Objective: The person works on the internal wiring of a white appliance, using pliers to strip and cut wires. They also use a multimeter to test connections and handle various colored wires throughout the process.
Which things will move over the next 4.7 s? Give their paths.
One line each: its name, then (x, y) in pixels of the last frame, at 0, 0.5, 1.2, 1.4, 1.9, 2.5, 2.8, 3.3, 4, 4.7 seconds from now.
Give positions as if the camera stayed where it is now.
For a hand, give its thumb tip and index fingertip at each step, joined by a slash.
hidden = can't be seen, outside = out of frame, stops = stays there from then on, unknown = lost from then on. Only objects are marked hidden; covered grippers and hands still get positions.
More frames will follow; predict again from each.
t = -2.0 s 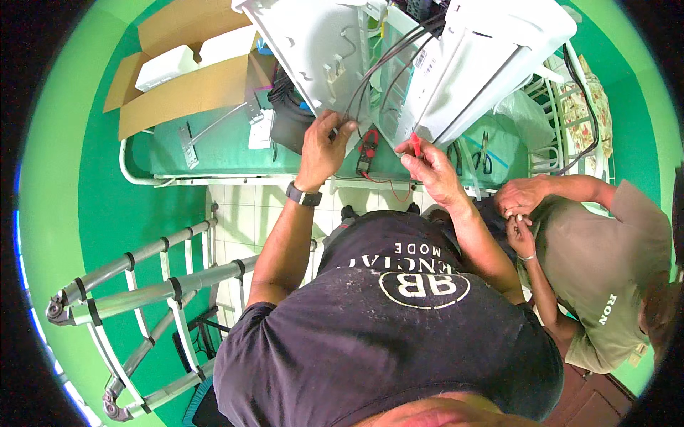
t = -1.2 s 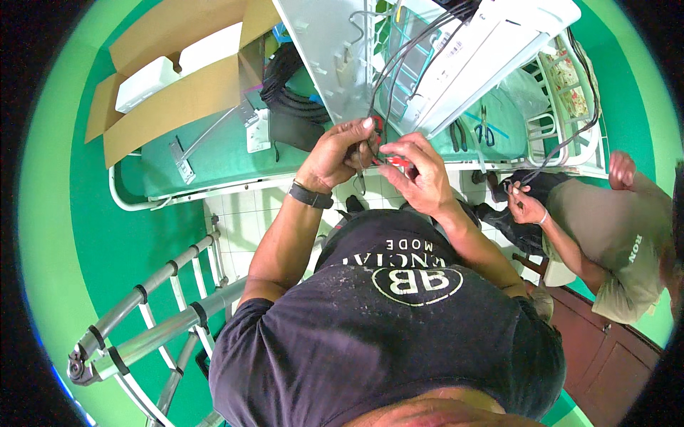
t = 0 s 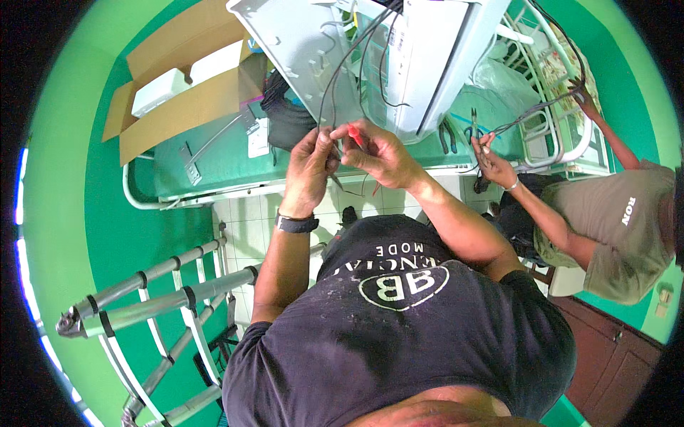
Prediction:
red multimeter probe: (357, 137) (366, 132) (375, 134) (439, 169) (451, 184) (450, 175) (450, 175) (449, 175) (468, 189) (469, 186)
black multimeter probe: (332, 171) (323, 159) (331, 156) (344, 153) (361, 150) (326, 147) (328, 149) (330, 147) (335, 146) (337, 145)
black appliance wire: (335, 85) (362, 81) (362, 74) (361, 74) (367, 69) (355, 78) (357, 82) stops
black appliance wire: (327, 85) (353, 63) stops
left hand: (325, 131)/(340, 131) (340, 151)/(339, 129) (344, 144)/(347, 141) (357, 147)/(360, 141) (376, 141)/(379, 136) (340, 132)/(343, 131) (343, 135)/(345, 135) (345, 134)/(349, 133) (354, 132)/(353, 133) (354, 132)/(354, 133)
right hand: (342, 161)/(339, 142) (351, 150)/(357, 141) (380, 143)/(377, 134) (440, 179)/(436, 174) (453, 186)/(446, 184) (450, 179)/(445, 176) (449, 179)/(446, 177) (448, 180)/(444, 177) (469, 192)/(466, 190) (469, 190)/(466, 189)

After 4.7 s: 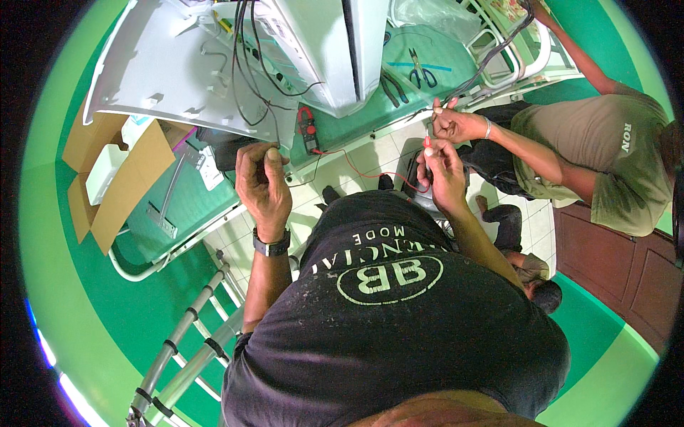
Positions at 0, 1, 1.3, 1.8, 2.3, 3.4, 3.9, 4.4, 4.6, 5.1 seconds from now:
red multimeter probe: (427, 144) (424, 142) (422, 143) (422, 141) (421, 143) (405, 135) stops
left hand: (273, 149)/(275, 148) (270, 147)/(273, 150) (269, 148)/(273, 150) (268, 150)/(272, 148) (269, 149)/(273, 147) (258, 154)/(265, 152) (258, 157)/(264, 157) (257, 153)/(265, 153) stops
right hand: (428, 149)/(425, 148) (424, 147)/(422, 145) (422, 147)/(420, 144) (422, 147)/(420, 144) (421, 148)/(419, 146) (404, 139)/(402, 139) (408, 138)/(405, 137) (403, 140)/(402, 137) stops

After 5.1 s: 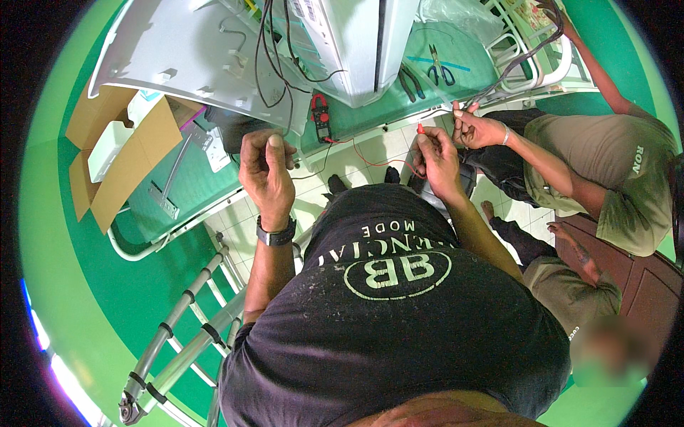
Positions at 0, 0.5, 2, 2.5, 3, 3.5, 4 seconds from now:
red multimeter probe: (421, 131) (418, 133) (422, 135) (421, 134) (421, 134) (323, 160) (309, 179)
black appliance wire: (278, 76) (278, 76) (279, 81) (279, 81) (278, 80) (281, 88) (284, 91)
right hand: (420, 137)/(418, 134) (419, 138)/(418, 136) (422, 139)/(421, 138) (422, 139)/(420, 137) (422, 139)/(420, 137) (328, 166)/(326, 154) (312, 186)/(312, 174)

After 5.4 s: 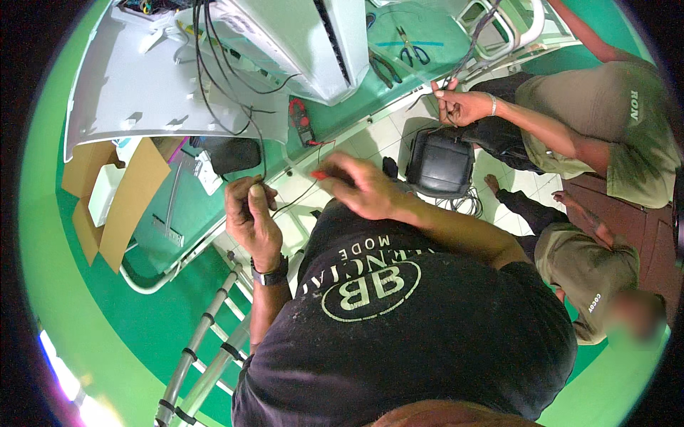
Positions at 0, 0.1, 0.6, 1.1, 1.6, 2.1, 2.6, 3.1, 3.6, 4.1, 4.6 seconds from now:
red multimeter probe: (321, 175) (364, 158) (394, 143) (336, 140) (384, 138) (452, 138) (428, 135) (421, 129) stops
black multimeter probe: hidden hidden hidden hidden (271, 208) (270, 190) stops
black appliance wire: (239, 105) (235, 100) (242, 107) (256, 109) (250, 98) (249, 88) (252, 93) stops
left hand: (256, 186)/(260, 183) (249, 184)/(255, 180) (246, 187)/(254, 183) (256, 194)/(266, 188) (250, 191)/(262, 187) (254, 176)/(263, 170) stops
right hand: (323, 182)/(320, 172) (366, 165)/(361, 162) (398, 142)/(392, 147) (338, 142)/(333, 144) (388, 139)/(374, 142) (455, 139)/(440, 136) (432, 135)/(420, 138) (426, 129)/(415, 133) stops

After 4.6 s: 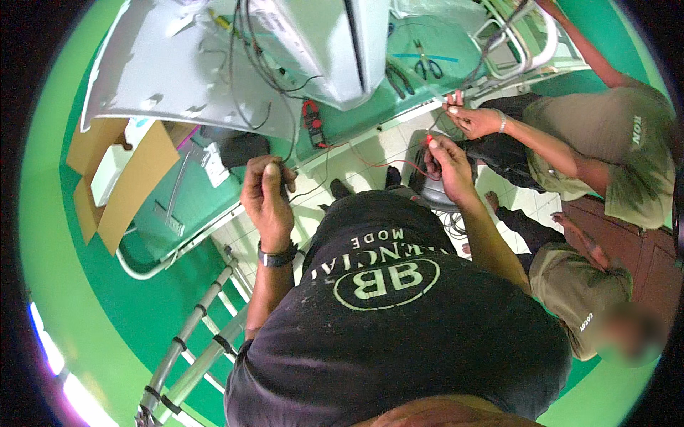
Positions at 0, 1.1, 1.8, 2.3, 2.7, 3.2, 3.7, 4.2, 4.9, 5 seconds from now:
red multimeter probe: (430, 140) (462, 143) (460, 140) (458, 139) (457, 139) (451, 140) (348, 143) (308, 121) stops
black multimeter probe: (284, 188) (285, 191) (284, 190) (283, 187) (283, 187) (283, 188) (292, 180) (320, 147) (325, 150) (325, 150)
black appliance wire: (278, 90) (277, 97) (274, 96) (273, 95) (271, 94) (266, 96) (266, 98) (249, 99) (228, 100) (228, 100)
black appliance wire: (231, 79) (231, 79) (231, 79) (231, 79) (231, 79) (231, 79) (231, 79) (231, 79) (212, 90) (223, 87)
left hand: (269, 165)/(280, 165) (271, 169)/(282, 167) (270, 168)/(280, 164) (270, 167)/(281, 166) (270, 165)/(280, 163) (270, 165)/(279, 162) (279, 162)/(288, 159) (275, 154)/(275, 147) (252, 128)/(256, 122) (252, 130)/(259, 124)
right hand: (434, 142)/(423, 145) (465, 141)/(451, 141) (461, 140)/(448, 142) (460, 139)/(448, 141) (460, 139)/(448, 141) (454, 140)/(443, 143) (343, 151)/(335, 152) (304, 130)/(304, 136) (301, 133)/(304, 136) (299, 134)/(303, 135)

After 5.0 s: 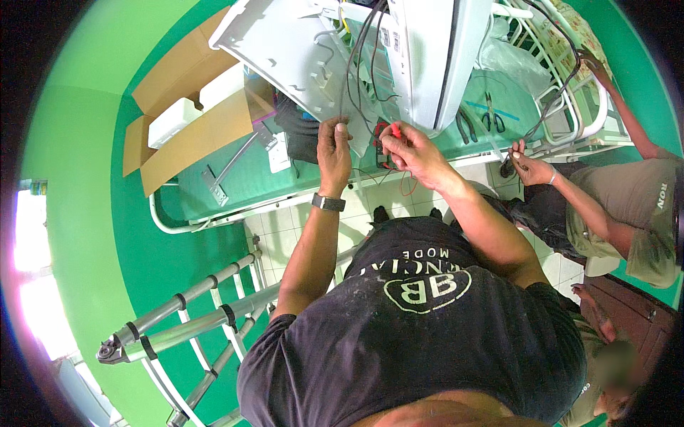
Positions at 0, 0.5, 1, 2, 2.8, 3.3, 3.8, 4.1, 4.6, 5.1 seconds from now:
red multimeter probe: (397, 132) (396, 157) (393, 168) (372, 165) (487, 189) (492, 181) (490, 179) (490, 179) (501, 182) (517, 186)
black multimeter probe: (401, 160) (356, 175) (380, 203) (357, 193) (364, 183) (365, 182) stops
black appliance wire: (346, 73) (327, 91) (330, 108) (344, 93) (347, 70) (343, 72) (341, 78) (339, 76) (341, 72) (344, 69)
left hand: (340, 123)/(346, 122) (334, 144)/(350, 152) (372, 176)/(378, 156) (351, 161)/(360, 161) (358, 152)/(364, 155) (356, 150)/(362, 151) stops
right hand: (384, 138)/(385, 142) (383, 165)/(386, 155) (379, 168)/(385, 163) (370, 171)/(373, 163) (486, 193)/(474, 185) (492, 183)/(486, 180) (489, 181)/(483, 180) (489, 180)/(483, 180) (499, 184)/(492, 179) (515, 187)/(506, 184)

